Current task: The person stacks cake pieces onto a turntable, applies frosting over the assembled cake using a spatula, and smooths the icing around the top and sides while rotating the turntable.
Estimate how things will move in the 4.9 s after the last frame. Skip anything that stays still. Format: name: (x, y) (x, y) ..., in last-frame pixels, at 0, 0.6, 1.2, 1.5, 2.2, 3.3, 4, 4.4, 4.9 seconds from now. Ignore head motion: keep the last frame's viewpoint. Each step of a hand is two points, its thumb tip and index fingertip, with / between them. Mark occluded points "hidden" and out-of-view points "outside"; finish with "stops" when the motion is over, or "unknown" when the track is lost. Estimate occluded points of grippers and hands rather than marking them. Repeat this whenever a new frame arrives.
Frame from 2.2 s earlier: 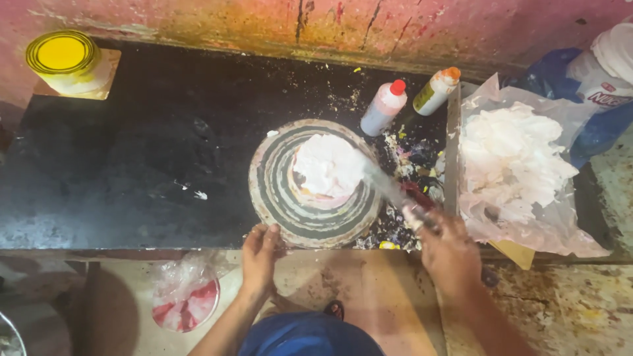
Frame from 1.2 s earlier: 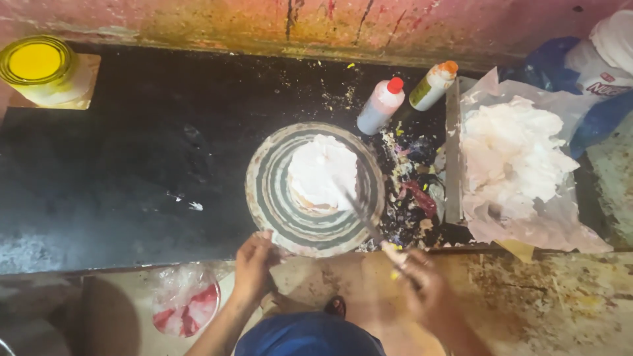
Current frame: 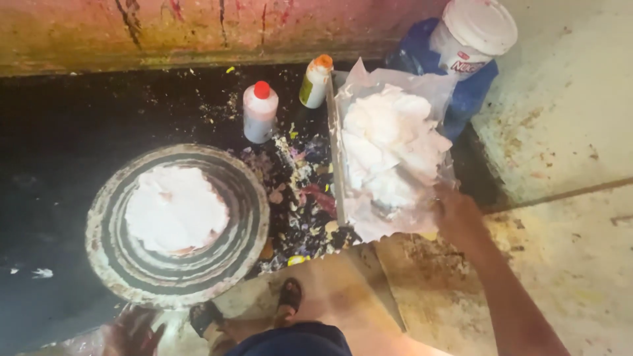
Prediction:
long metal spatula with black handle: (431, 192) (401, 181) (102, 166) (135, 180) (157, 177) (436, 160) (441, 165) (191, 124) (86, 159)
round striped cake turntable: (178, 226) (183, 209) (199, 184) (211, 182) (216, 182) (196, 214) (225, 192) (205, 186) (212, 178)
white frosted cake: (177, 212) (177, 193) (212, 163) (226, 160) (231, 164) (212, 198) (232, 176) (216, 166) (224, 156)
left hand: (117, 299)/(128, 284) (103, 295)/(137, 277) (159, 261)/(175, 247) (165, 251)/(181, 240) (169, 255)/(184, 247) (154, 279)/(166, 275) (160, 245)/(173, 238) (156, 258)/(167, 246) (191, 252)/(197, 254)
right hand: (435, 198)/(432, 179) (416, 195)/(407, 168) (132, 190)/(92, 181) (154, 192)/(124, 185) (155, 173)/(149, 171) (451, 177)/(446, 158) (456, 186)/(443, 174) (260, 127)/(177, 135) (110, 175)/(86, 172)

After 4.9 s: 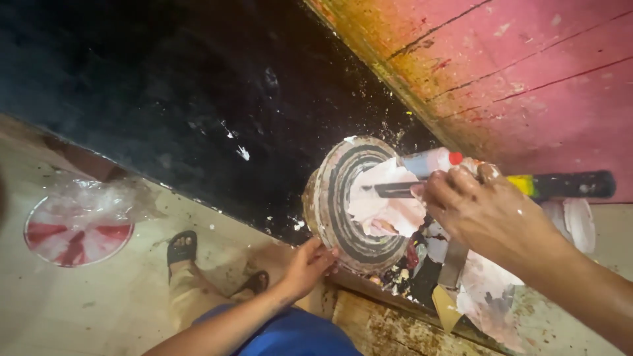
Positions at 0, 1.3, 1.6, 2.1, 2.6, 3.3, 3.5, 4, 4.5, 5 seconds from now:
long metal spatula with black handle: (445, 188) (456, 222) (455, 226) (453, 215) (561, 303) (488, 345) outside (532, 261) (439, 202) (449, 197)
round striped cake turntable: (363, 205) (366, 207) (364, 205) (357, 213) (342, 212) (318, 210) (327, 212) (373, 216) (360, 202) (364, 206)
white frosted cake: (386, 200) (390, 205) (388, 202) (380, 207) (357, 210) (324, 199) (334, 202) (390, 212) (381, 199) (384, 205)
left hand: (336, 252)/(332, 255) (325, 221)/(324, 217) (323, 222)/(324, 223) (315, 230)/(311, 220) (282, 230)/(283, 226) (281, 229)/(281, 233) (280, 227)/(281, 233) (318, 227)/(319, 231) (330, 251)/(332, 248) (325, 241)/(328, 242)
right hand: (461, 214)/(421, 186) (456, 229)/(420, 212) (457, 241)/(426, 218) (447, 228)/(430, 214) (569, 324)/(568, 307) (494, 350)/(486, 331) outside/(502, 344) (562, 303)/(540, 269) (440, 220)/(413, 198) (458, 213)/(421, 192)

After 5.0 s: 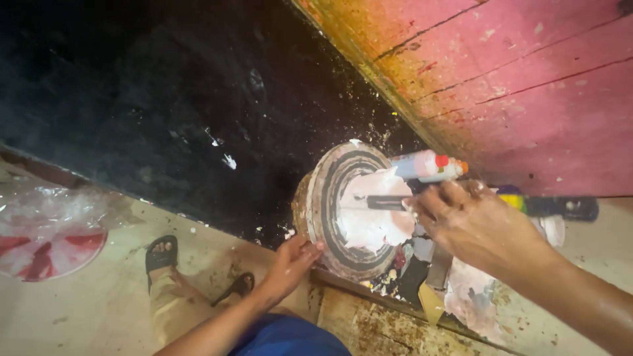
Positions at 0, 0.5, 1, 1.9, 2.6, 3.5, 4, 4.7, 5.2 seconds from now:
long metal spatula with black handle: (445, 204) (442, 204) (440, 220) (437, 213) (441, 225) (442, 221) (438, 222) (519, 311) (472, 324)
round striped cake turntable: (357, 211) (356, 212) (351, 212) (351, 207) (352, 211) (352, 207) (346, 208) (318, 215) (285, 212)
white frosted cake: (377, 209) (377, 213) (376, 213) (373, 205) (374, 210) (375, 204) (369, 206) (332, 209) (292, 201)
left hand: (319, 248)/(322, 248) (325, 257)/(325, 252) (313, 234)/(316, 230) (313, 240)/(316, 230) (313, 243)/(315, 232) (314, 242)/(316, 232) (306, 237)/(307, 224) (260, 253)/(261, 244) (237, 244)/(243, 242)
right hand: (455, 219)/(417, 199) (450, 228)/(416, 202) (442, 241)/(414, 209) (444, 233)/(412, 211) (451, 237)/(416, 219) (447, 231)/(415, 213) (440, 236)/(406, 215) (523, 321)/(522, 313) (474, 324)/(473, 312)

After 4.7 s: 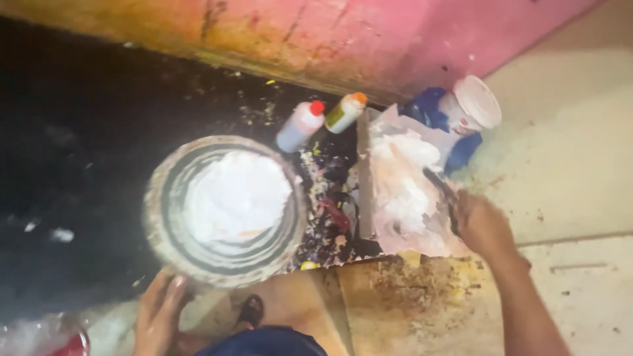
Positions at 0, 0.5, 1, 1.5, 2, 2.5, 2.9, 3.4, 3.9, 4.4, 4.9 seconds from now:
long metal spatula with black handle: (450, 198) (436, 226) (454, 228) (307, 207) (277, 152) (261, 185) (260, 175) (241, 140) (248, 158) (267, 175) (263, 181)
round striped cake turntable: (226, 212) (201, 224) (248, 208) (230, 206) (219, 201) stops
white frosted cake: (237, 198) (203, 210) (253, 193) (243, 190) stops
left hand: (176, 280)/(179, 269) (155, 282)/(170, 275) (188, 260)/(193, 256) (193, 274)/(202, 268) (200, 267)/(209, 253) (207, 266)/(213, 263) (201, 254)/(205, 262) (203, 258)/(208, 265) (193, 250)/(203, 247) (187, 247)/(197, 238) (192, 252)/(202, 250)
right hand: (455, 206)/(455, 198) (437, 226)/(434, 215) (461, 234)/(451, 215) (324, 225)/(308, 215) (307, 166)/(256, 161) (274, 185)/(237, 190) (276, 178)/(242, 187) (255, 148)/(221, 146) (265, 167)/(230, 164) (280, 170)/(245, 175) (271, 181)/(244, 184)

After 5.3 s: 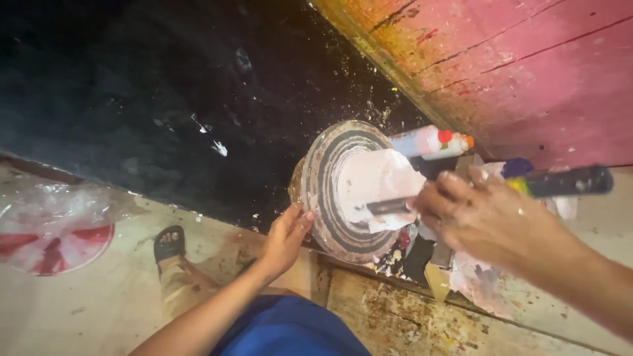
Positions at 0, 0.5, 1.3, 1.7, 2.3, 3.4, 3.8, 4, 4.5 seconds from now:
long metal spatula with black handle: (447, 200) (521, 222) (484, 294) (427, 247) (448, 206) (413, 206) (417, 202) (416, 176) (419, 209)
round striped cake turntable: (352, 191) (318, 201) (301, 199) (330, 205) (328, 186) (329, 192) (333, 194) (330, 193) (326, 194)
white frosted cake: (380, 188) (336, 196) (306, 190) (344, 196) (355, 181) (354, 190) (359, 191) (357, 190) (351, 190)
left hand: (310, 214)/(313, 212) (262, 230)/(264, 225) (244, 213)/(244, 210) (267, 230)/(271, 222) (289, 231)/(296, 229) (284, 216)/(293, 214) (294, 226)/(298, 221) (292, 226)/(296, 219) (279, 209)/(284, 200)
right hand: (448, 216)/(407, 195) (537, 240)/(532, 230) (486, 296)/(480, 289) (444, 270)/(434, 255) (482, 241)/(456, 211) (427, 222)/(390, 200) (423, 206)/(387, 191) (430, 195)/(396, 175) (421, 213)/(387, 197)

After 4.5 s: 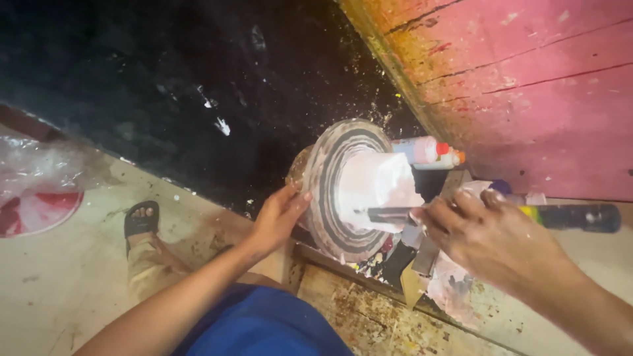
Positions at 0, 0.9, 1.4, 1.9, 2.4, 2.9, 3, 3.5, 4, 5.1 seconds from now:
long metal spatula with black handle: (450, 216) (453, 188) (447, 207) (456, 197) (456, 188) (455, 214) (455, 215) (461, 261) (397, 291) (405, 278)
round striped cake turntable: (352, 191) (353, 188) (348, 188) (350, 185) (352, 183) (352, 182) (354, 182) (352, 189) (344, 206) (335, 195)
white frosted cake: (377, 190) (380, 189) (375, 187) (375, 186) (377, 185) (378, 182) (379, 182) (375, 191) (356, 203) (347, 181)
left hand: (306, 198)/(308, 190) (317, 225)/(319, 220) (308, 214)/(307, 205) (306, 225)/(311, 213) (321, 222)/(322, 217) (317, 222)/(314, 226) (312, 193)/(313, 188) (303, 216)/(310, 211) (295, 252)/(294, 252) (280, 233)/(277, 238)
right hand: (452, 220)/(419, 201) (467, 201)/(428, 182) (453, 219)/(423, 202) (457, 205)/(430, 195) (469, 212)/(434, 185) (460, 248)/(431, 217) (469, 252)/(429, 216) (469, 284)/(448, 258) (395, 327)/(398, 310) (403, 303)/(403, 289)

